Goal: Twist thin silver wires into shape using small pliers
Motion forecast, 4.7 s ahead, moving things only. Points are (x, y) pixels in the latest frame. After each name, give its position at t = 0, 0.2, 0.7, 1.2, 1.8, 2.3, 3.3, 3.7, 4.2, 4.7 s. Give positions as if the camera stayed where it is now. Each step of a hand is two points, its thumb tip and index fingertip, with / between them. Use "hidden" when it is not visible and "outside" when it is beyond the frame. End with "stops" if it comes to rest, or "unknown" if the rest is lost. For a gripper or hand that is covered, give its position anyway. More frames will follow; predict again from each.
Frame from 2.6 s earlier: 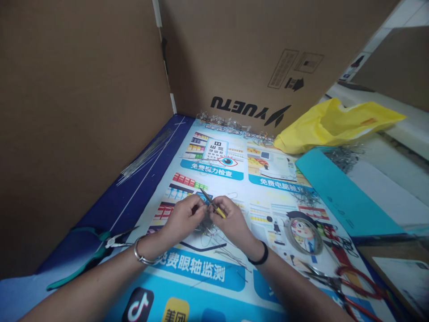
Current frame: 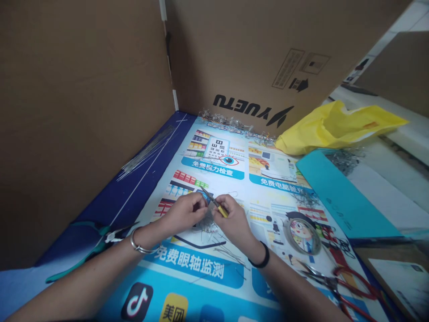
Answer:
small yellow-handled pliers: (218, 206) (218, 206) (225, 207) (231, 230) (233, 217) (231, 218) (228, 218) stops
right hand: (216, 211)/(214, 204) (215, 211)/(214, 205) (221, 212)/(221, 209) (226, 232)/(230, 236) (241, 223)/(236, 213) (243, 222)/(232, 211) (238, 222)/(228, 212) stops

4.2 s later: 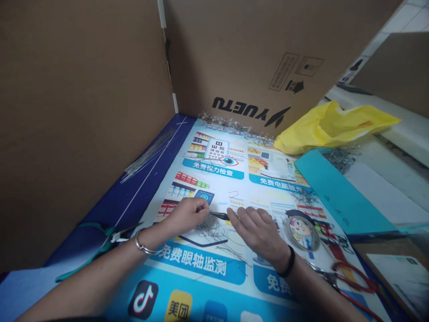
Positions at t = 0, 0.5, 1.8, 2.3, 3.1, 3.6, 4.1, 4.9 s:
small yellow-handled pliers: (229, 217) (228, 218) (227, 216) (229, 218) (241, 212) (232, 207) (232, 209) (229, 213)
left hand: (207, 210)/(204, 218) (205, 209)/(204, 217) (205, 208)/(204, 214) (207, 207)/(205, 214) (208, 204)/(206, 211) (212, 207)/(209, 214) (210, 208)/(212, 213) unknown
right hand: (239, 220)/(229, 211) (239, 221)/(228, 211) (236, 218)/(227, 209) (229, 222)/(228, 213) (234, 214)/(232, 211) (224, 214)/(225, 211) (227, 213)/(224, 211) (225, 216)/(223, 217)

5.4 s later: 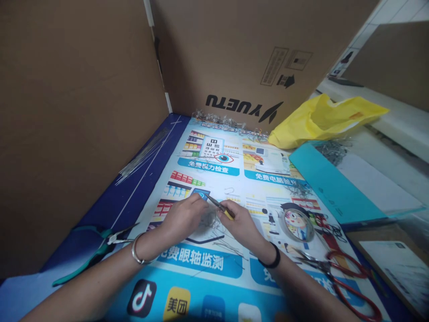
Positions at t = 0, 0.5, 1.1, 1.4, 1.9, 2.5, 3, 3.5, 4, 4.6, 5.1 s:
small yellow-handled pliers: (224, 209) (230, 212) (228, 214) (229, 216) (229, 217) (231, 221) (232, 224) (231, 227) (230, 233) (231, 222) (226, 208)
twisted silver wire piece: (208, 220) (208, 219) (207, 220) (207, 222) (205, 222) (203, 231) (203, 234) (203, 236) (202, 238) (204, 230) (207, 218)
left hand: (203, 207)/(206, 211) (205, 207)/(207, 209) (200, 208)/(206, 212) (200, 209)/(206, 214) (201, 208)/(208, 214) (205, 214)/(211, 220) (207, 219)/(214, 226) (209, 224)/(215, 228) (209, 227)/(214, 234) (209, 216)/(213, 219) (205, 203)/(208, 206)
right hand: (219, 213)/(218, 213) (231, 215)/(230, 210) (233, 213)/(231, 213) (234, 216)/(233, 218) (229, 219)/(232, 217) (229, 226)/(227, 223) (227, 229)/(229, 228) (227, 236)/(226, 232) (226, 243)/(222, 240) (225, 229)/(227, 227) (220, 213)/(218, 206)

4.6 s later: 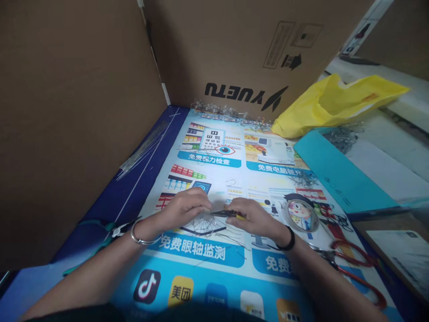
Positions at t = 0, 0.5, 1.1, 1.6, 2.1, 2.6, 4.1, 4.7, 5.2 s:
small yellow-handled pliers: (233, 214) (227, 201) (227, 195) (227, 190) (248, 184) (246, 184) (243, 184) (253, 191) (249, 190)
twisted silver wire piece: (205, 223) (208, 210) (212, 207) (212, 204) (210, 198) (211, 199) (211, 203) stops
left hand: (209, 208)/(213, 212) (206, 196)/(208, 199) (205, 196)/(206, 200) (201, 192)/(200, 197) (199, 189)/(198, 194) (199, 188)/(198, 194) (204, 190)/(202, 194) stops
right hand: (227, 221)/(229, 218) (221, 206)/(219, 198) (221, 199)/(220, 199) (222, 194)/(222, 193) (253, 184)/(250, 184) (253, 186)/(249, 188) (249, 186)/(245, 187) (254, 193)/(256, 193) (250, 194)/(253, 195)

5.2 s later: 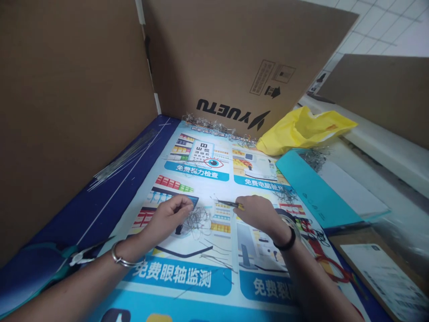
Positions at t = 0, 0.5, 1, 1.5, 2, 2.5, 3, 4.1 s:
small yellow-handled pliers: (237, 205) (232, 204) (231, 199) (227, 201) (217, 206) (215, 211) (213, 215) (205, 212)
twisted silver wire piece: (198, 221) (197, 222) (197, 223) (197, 224) (196, 226) (192, 216) (192, 222) (193, 233)
left hand: (192, 206)/(190, 211) (192, 207)/(189, 213) (192, 208)/(190, 214) (193, 208)/(190, 215) (194, 209)/(194, 214) (182, 200)/(184, 203) (188, 206)/(189, 209) (192, 209)/(200, 203)
right hand: (237, 208)/(240, 210) (233, 205)/(236, 207) (232, 200)/(234, 201) (229, 201)/(229, 202) (221, 206)/(220, 207) (210, 216)/(212, 215) (207, 219)/(210, 223) (201, 222)/(200, 224)

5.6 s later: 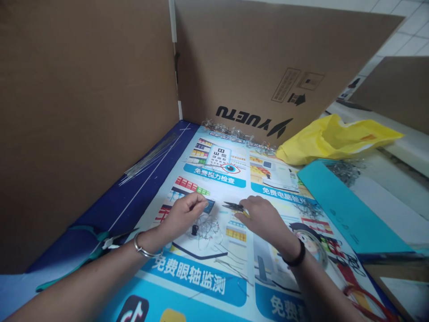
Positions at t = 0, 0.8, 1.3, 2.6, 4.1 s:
left hand: (205, 203)/(204, 209) (208, 209)/(208, 215) (210, 208)/(210, 209) (214, 214)/(213, 215) (209, 213)/(209, 219)
right hand: (237, 212)/(240, 211) (216, 208)/(214, 210) (219, 216)/(214, 217) (221, 209)/(220, 213) (247, 223)/(242, 207)

